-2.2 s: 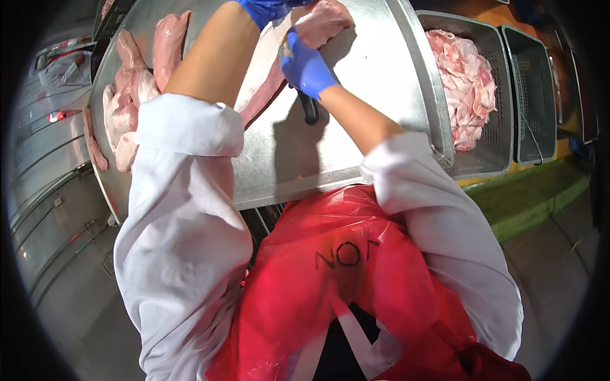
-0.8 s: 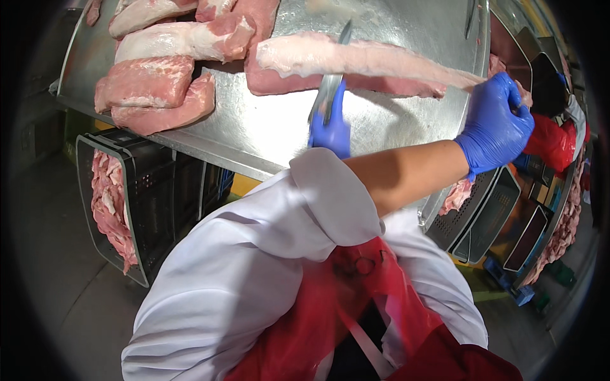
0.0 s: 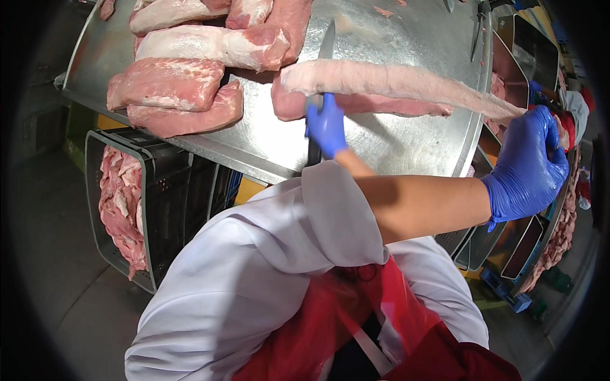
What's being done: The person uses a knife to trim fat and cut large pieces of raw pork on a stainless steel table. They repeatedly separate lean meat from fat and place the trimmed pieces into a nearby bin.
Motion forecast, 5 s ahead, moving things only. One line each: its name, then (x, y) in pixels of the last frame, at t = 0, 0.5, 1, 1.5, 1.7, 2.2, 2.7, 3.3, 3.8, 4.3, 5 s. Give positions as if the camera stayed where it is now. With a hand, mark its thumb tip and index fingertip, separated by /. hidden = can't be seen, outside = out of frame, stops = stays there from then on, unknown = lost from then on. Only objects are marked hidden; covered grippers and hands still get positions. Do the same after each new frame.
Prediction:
black-handled butcher knife: (318, 95) (302, 110) (377, 169) (434, 223) (441, 224) (345, 179) (370, 188) (436, 186) (444, 142) (447, 203) (467, 268)
long pork loin: (360, 99) (371, 98) (378, 87) stops
long wide strip of white pork fat: (400, 82) (430, 89) (430, 97) (429, 108) (374, 133) (386, 135) (404, 140) (408, 137) (394, 125) (422, 121) (461, 196)
small pork scrap: hidden hidden hidden hidden (285, 156) (297, 156) (162, 132) hidden hidden hidden hidden
left hand: (556, 151)/(551, 144) (594, 176)/(592, 167) unknown
right hand: (312, 99)/(318, 90) (294, 99)/(306, 81) (286, 141)/(284, 107) (438, 243)/(436, 219) (440, 247)/(442, 223) (360, 192)/(344, 166) (384, 202)/(381, 177) (431, 203)/(447, 182) (436, 165)/(451, 143) (439, 214)/(459, 201) (457, 270)/(472, 272)

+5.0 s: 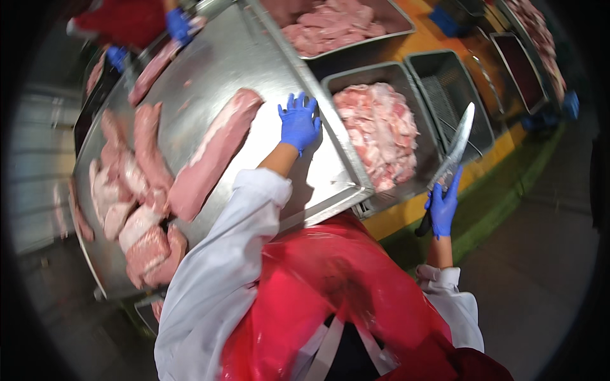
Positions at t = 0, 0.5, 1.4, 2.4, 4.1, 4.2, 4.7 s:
black-handled butcher knife: (447, 170) (285, 114) (266, 119) (253, 102) (264, 153) (249, 122) (241, 145)
long pork loin: (214, 152) (214, 152) (213, 153) (229, 153) (231, 152) (231, 151) (222, 151)
narrow strip of fatty pork: hidden hidden hidden hidden (232, 127) (228, 131) (217, 132)
small pink pork end piece: (298, 109) (153, 259) hidden hidden hidden hidden hidden
left hand: (317, 123)/(316, 106) (164, 263)/(157, 257) (187, 183)/(173, 172) (240, 108)/(237, 112) (236, 112)/(233, 115) (239, 107)/(236, 109) (227, 97)/(227, 99)
right hand: (437, 183)/(458, 165) (288, 127)/(291, 105) (262, 127)/(266, 102) (254, 113)/(259, 90) (267, 156)/(263, 130) (255, 138)/(254, 112) (244, 152)/(244, 125)

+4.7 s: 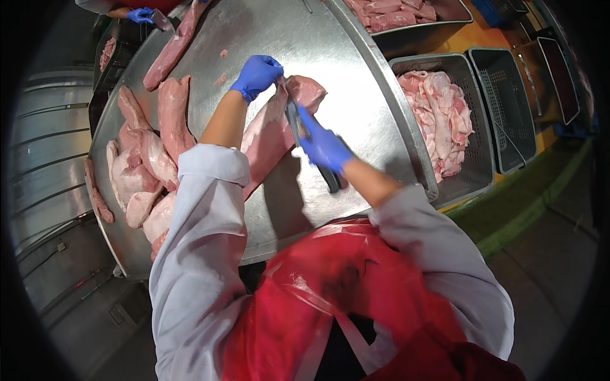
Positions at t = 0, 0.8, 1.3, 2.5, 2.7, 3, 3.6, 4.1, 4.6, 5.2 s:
black-handled butcher knife: (299, 131) (281, 168) (262, 135) (249, 196) (284, 114) (292, 143) (310, 187) (310, 129) (292, 130) (280, 158)
long pork loin: (269, 133) (260, 150) (243, 157) (240, 166) (240, 166) (240, 166) (241, 174) (277, 158) (278, 152) (275, 159)
narrow strip of fatty pork: (267, 112) (252, 126) (236, 132) (108, 298) (151, 354) (216, 359) hidden hidden hidden hidden
left hand: (280, 71)/(279, 74) (265, 52)/(270, 57) (223, 50)/(227, 49) (102, 358)/(101, 363) outside (201, 378)/(202, 377) (218, 187)/(206, 178) (271, 137)/(262, 136) (254, 130)/(256, 133) (249, 124)/(248, 127)
right hand: (304, 140)/(303, 108) (279, 167)/(282, 132) (266, 151)/(264, 119) (252, 199)/(243, 172) (282, 126)/(279, 97) (291, 141)/(288, 113) (315, 190)/(306, 159) (315, 135)/(308, 107) (292, 141)/(287, 113) (287, 167)/(276, 139)

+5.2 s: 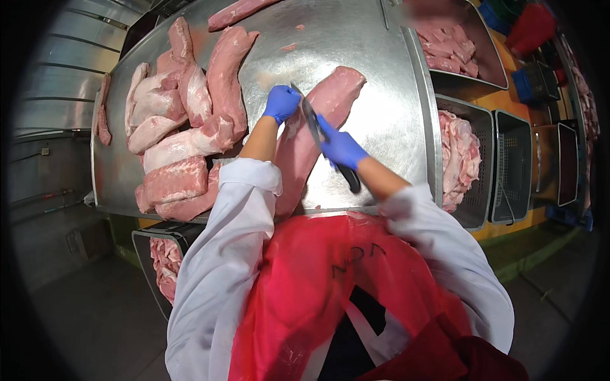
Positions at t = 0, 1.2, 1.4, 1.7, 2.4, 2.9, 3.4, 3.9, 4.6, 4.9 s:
black-handled butcher knife: (319, 133) (323, 172) (309, 164) (327, 187) (311, 143) (333, 198) (341, 101) (356, 108) (361, 102) (346, 79)
long pork loin: (307, 135) (302, 136) (302, 140) (300, 139) (300, 144) (299, 142) (299, 142) (326, 127) (324, 136) (321, 140)
short thin pork trimming: (296, 103) (283, 125) (280, 129) (239, 164) hidden hidden hidden hidden hidden hidden
left hand: (296, 96)/(293, 98) (279, 104)/(279, 107) (268, 111)/(269, 111) (202, 166)/(202, 166) (264, 162)/(258, 161) (164, 202)/(159, 192) (159, 236)/(147, 232) (329, 91)/(329, 95) (328, 83)/(326, 88) (328, 82)/(327, 86)
right hand: (323, 143)/(321, 116) (325, 178)/(318, 148) (314, 172)/(309, 143) (333, 192)/(321, 165) (311, 152)/(310, 123) (342, 204)/(329, 177) (346, 111)/(347, 84) (357, 121)/(366, 102) (359, 114)/(372, 94) (345, 85)/(358, 64)

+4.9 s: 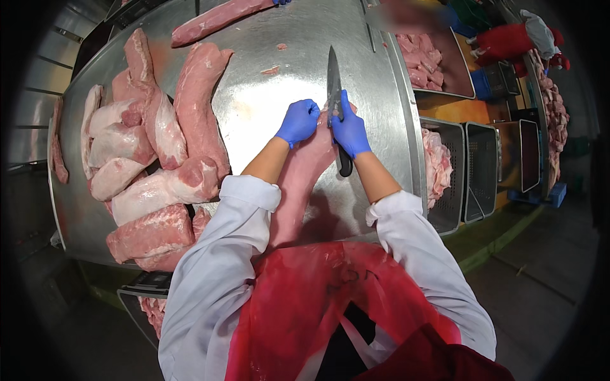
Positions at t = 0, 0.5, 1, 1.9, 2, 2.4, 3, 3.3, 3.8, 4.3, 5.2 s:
black-handled butcher knife: (335, 110) (331, 138) (325, 188) (304, 215) (306, 232) (318, 227) (314, 156) (318, 187) (357, 240) (428, 213) (426, 196)
long pork loin: (305, 170) (303, 167) (298, 174) (296, 185) (291, 188) (293, 181) (293, 181) (301, 177) (325, 146) (311, 143) hidden
long thin pink pork strip: hidden (320, 121) (310, 118) (288, 166) (274, 178) (134, 315) (185, 341) (185, 341) hidden hidden hidden
lean half of pork loin: hidden hidden hidden hidden hidden hidden hidden (270, 167) (248, 167) (424, 41) (424, 41)
left hand: (316, 112)/(314, 116) (315, 110)/(314, 115) (312, 107)/(313, 110) (258, 142)/(271, 143) (236, 159)/(250, 159) unknown
right hand: (335, 118)/(347, 93) (334, 151)/(336, 125) (328, 190)/(326, 159) (301, 213)/(292, 182) (313, 236)/(300, 207) (327, 240)/(318, 214) (317, 168)/(310, 137) (334, 204)/(321, 176) (366, 255)/(367, 231) (422, 235)/(437, 213) (426, 226)/(434, 202)

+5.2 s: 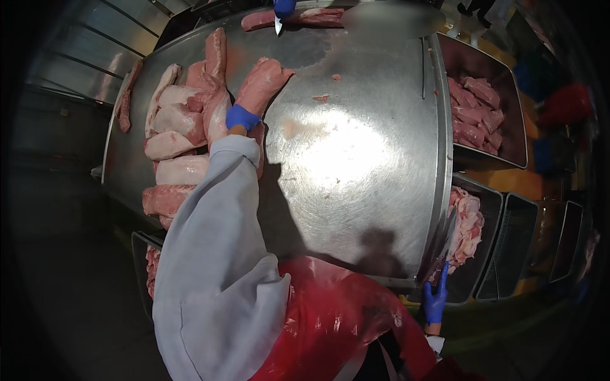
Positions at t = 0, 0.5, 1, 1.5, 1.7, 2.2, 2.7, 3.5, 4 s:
black-handled butcher knife: (438, 257) (431, 272) (433, 263) (421, 236) (413, 177) (386, 147) (375, 167) (370, 185) (363, 225)
pork loin with fat cap: (252, 110) (300, 144) (356, 181) (344, 167) (356, 168) (356, 166) (355, 168) (356, 160) hidden
left hand: (259, 121)/(240, 108) (287, 141)/(298, 137) (374, 167)/(363, 132) (356, 121)/(343, 92) (376, 124)/(371, 96) (373, 118)/(373, 95) (373, 120)/(373, 95) (356, 146)/(351, 110) unknown
right hand: (428, 288)/(445, 265) (421, 291)/(442, 270) (424, 283)/(445, 264) (411, 254)/(423, 239) (407, 188)/(426, 167) (384, 151)/(400, 127) (371, 177)/(385, 150) (367, 187)/(380, 159) (362, 225)/(373, 199)

